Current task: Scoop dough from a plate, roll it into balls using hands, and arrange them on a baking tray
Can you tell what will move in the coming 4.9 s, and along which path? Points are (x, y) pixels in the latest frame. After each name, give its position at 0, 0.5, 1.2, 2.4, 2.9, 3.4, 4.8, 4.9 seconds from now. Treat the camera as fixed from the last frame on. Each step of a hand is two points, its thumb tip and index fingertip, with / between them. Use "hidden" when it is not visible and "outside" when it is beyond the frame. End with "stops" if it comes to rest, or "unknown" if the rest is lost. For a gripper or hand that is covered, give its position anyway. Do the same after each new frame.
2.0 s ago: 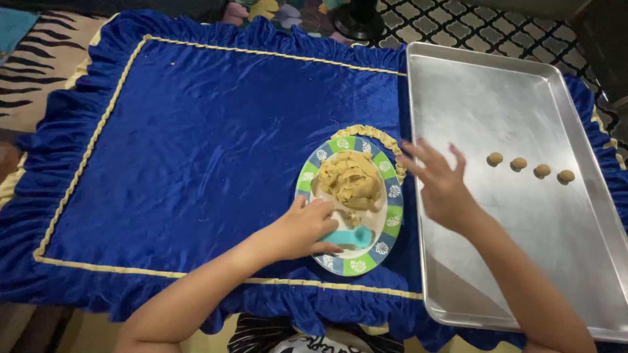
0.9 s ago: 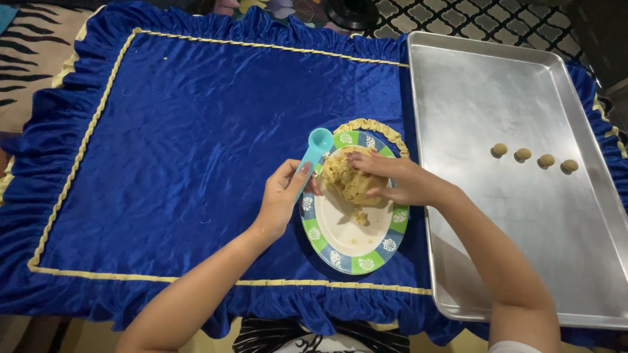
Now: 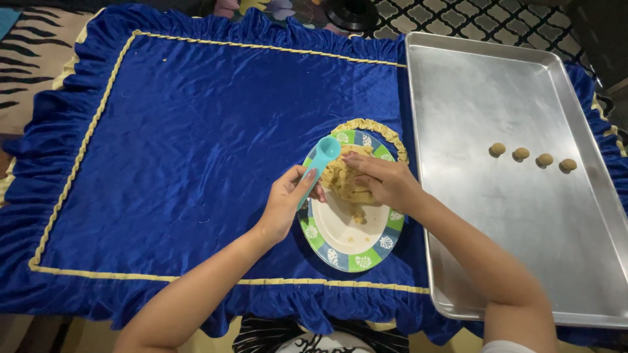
teal measuring spoon: (319, 163) (320, 165) (331, 140) (335, 147) (336, 147) (332, 145) (336, 151) (337, 151)
small piece of dough: hidden hidden (388, 149) (386, 163) (390, 152) (389, 144) (388, 165) (381, 165)
left hand: (314, 171)/(319, 180) (315, 171)/(322, 179) (330, 149)/(335, 153) (333, 157)/(340, 160) (333, 159)/(340, 161) (328, 156)/(336, 156) (332, 161)/(340, 162) (332, 161)/(339, 162)
right hand: (352, 178)/(345, 159) (359, 170)/(348, 151) (384, 151)/(375, 147) (379, 155)/(369, 166) (388, 151)/(377, 147) (387, 155)/(378, 121) (372, 165)/(363, 165) (373, 175)/(363, 165)

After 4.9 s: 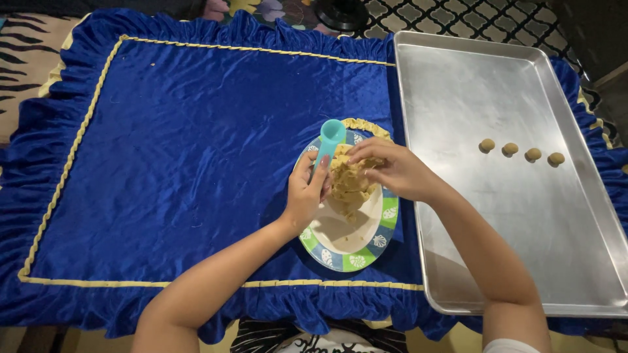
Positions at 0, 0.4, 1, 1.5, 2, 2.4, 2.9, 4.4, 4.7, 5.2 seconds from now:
teal measuring spoon: (328, 150) (325, 149) (326, 149) (329, 150) (328, 150) (327, 149) (330, 151) (329, 153) (325, 153) (344, 164)
small piece of dough: (371, 163) (377, 151) (374, 153) (374, 155) (370, 157) (378, 161) (383, 156) (376, 153) stops
left hand: (323, 159)/(330, 160) (322, 158)/(331, 161) (323, 158)/(329, 160) (325, 158)/(331, 162) (325, 157)/(331, 162) (324, 157)/(330, 160) (326, 159)/(333, 163) (323, 154)/(334, 160) (321, 155)/(332, 160) (336, 168)/(346, 175)
right hand: (364, 173)/(353, 163) (366, 157)/(361, 151) (366, 164)/(359, 142) (369, 157)/(359, 151) (377, 153)/(356, 141) (385, 164)/(366, 148) (377, 156)/(365, 154) (365, 164)/(362, 147) (368, 160)/(364, 150) (370, 157)/(366, 133)

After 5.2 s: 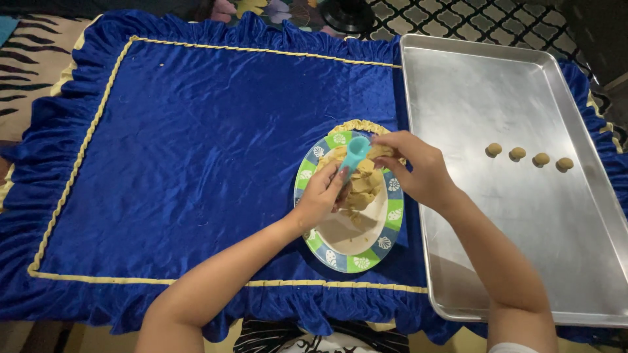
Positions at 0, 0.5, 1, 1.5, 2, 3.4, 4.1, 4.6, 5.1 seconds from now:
teal measuring spoon: (350, 164) (355, 171) (361, 176) (357, 174) (357, 177) (337, 164) (359, 177) (351, 172) (350, 171)
small piece of dough: (381, 152) (370, 156) (375, 162) (373, 158) (374, 157) (347, 141) (376, 161) (366, 155) (366, 154)
left hand: (342, 168)/(352, 175) (352, 175)/(358, 185) (359, 186)/(365, 191) (355, 179)/(364, 185) (354, 180)/(361, 186) (335, 160)/(347, 168) (357, 185)/(363, 191) (349, 174)/(358, 180) (347, 175)/(356, 183)
right hand: (376, 157)/(373, 132) (369, 159)/(361, 142) (372, 163)/(363, 156) (362, 167)/(356, 149) (364, 163)/(359, 154) (381, 143)/(368, 124) (364, 172)/(362, 158) (360, 167)/(359, 139) (358, 167)/(357, 142)

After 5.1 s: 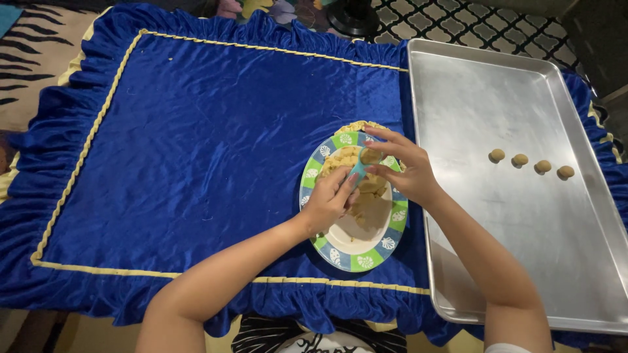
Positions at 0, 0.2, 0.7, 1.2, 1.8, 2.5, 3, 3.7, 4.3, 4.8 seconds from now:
teal measuring spoon: (358, 171) (358, 171) (359, 171) (360, 173) (363, 175) (377, 218) (378, 211) stops
small piece of dough: (372, 155) (371, 155) (373, 157) (374, 160) (379, 163) (385, 157) (389, 153) (392, 154) hidden hidden
left hand: (352, 175)/(361, 183) (351, 175)/(360, 184) (354, 176)/(356, 187) (355, 177)/(358, 190) (358, 180)/(360, 190) (371, 218)/(357, 211) (368, 204)/(364, 182) (355, 106)/(374, 79) (388, 121)/(406, 113) (366, 112)/(403, 100)
right hand: (363, 167)/(363, 142) (363, 167)/(362, 147) (367, 172)/(364, 156) (368, 173)/(365, 153) (371, 171)/(368, 160) (405, 133)/(396, 134) (388, 164)/(377, 143) (373, 160)/(375, 137) (364, 158)/(370, 83) (357, 206)/(350, 123)

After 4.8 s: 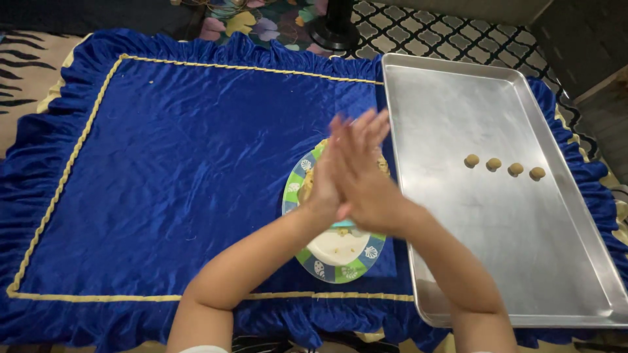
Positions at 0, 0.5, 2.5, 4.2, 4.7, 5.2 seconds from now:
left hand: (342, 129)/(377, 116) (386, 158)/(390, 123) (380, 210)/(374, 135) (330, 137)/(388, 110) (400, 164)/(408, 137) (427, 192)/(426, 145)
right hand: (336, 222)/(326, 141) (328, 242)/(310, 158) (342, 216)/(337, 138) (343, 214)/(343, 137) (329, 258)/(303, 180) (339, 234)/(321, 166)

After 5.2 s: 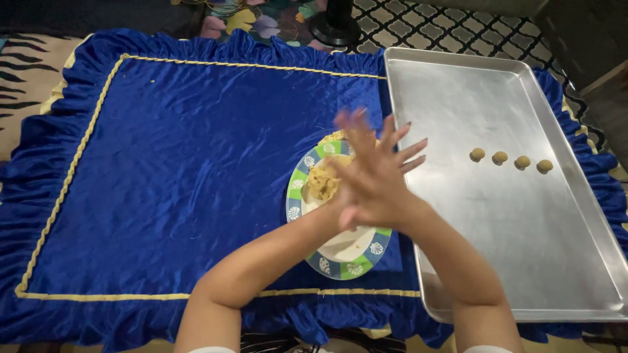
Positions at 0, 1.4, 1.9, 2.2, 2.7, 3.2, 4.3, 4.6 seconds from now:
left hand: (427, 185)/(426, 137) (354, 132)/(373, 123) (391, 160)/(386, 131) (349, 136)/(382, 113) (356, 141)/(383, 124) (338, 128)/(385, 118) (350, 135)/(382, 112) (342, 131)/(388, 113)
right hand: (338, 228)/(319, 159) (336, 217)/(321, 137) (335, 236)/(311, 156) (333, 221)/(315, 147) (333, 229)/(308, 155) (344, 198)/(333, 124) (340, 197)/(324, 132) (340, 200)/(314, 140)

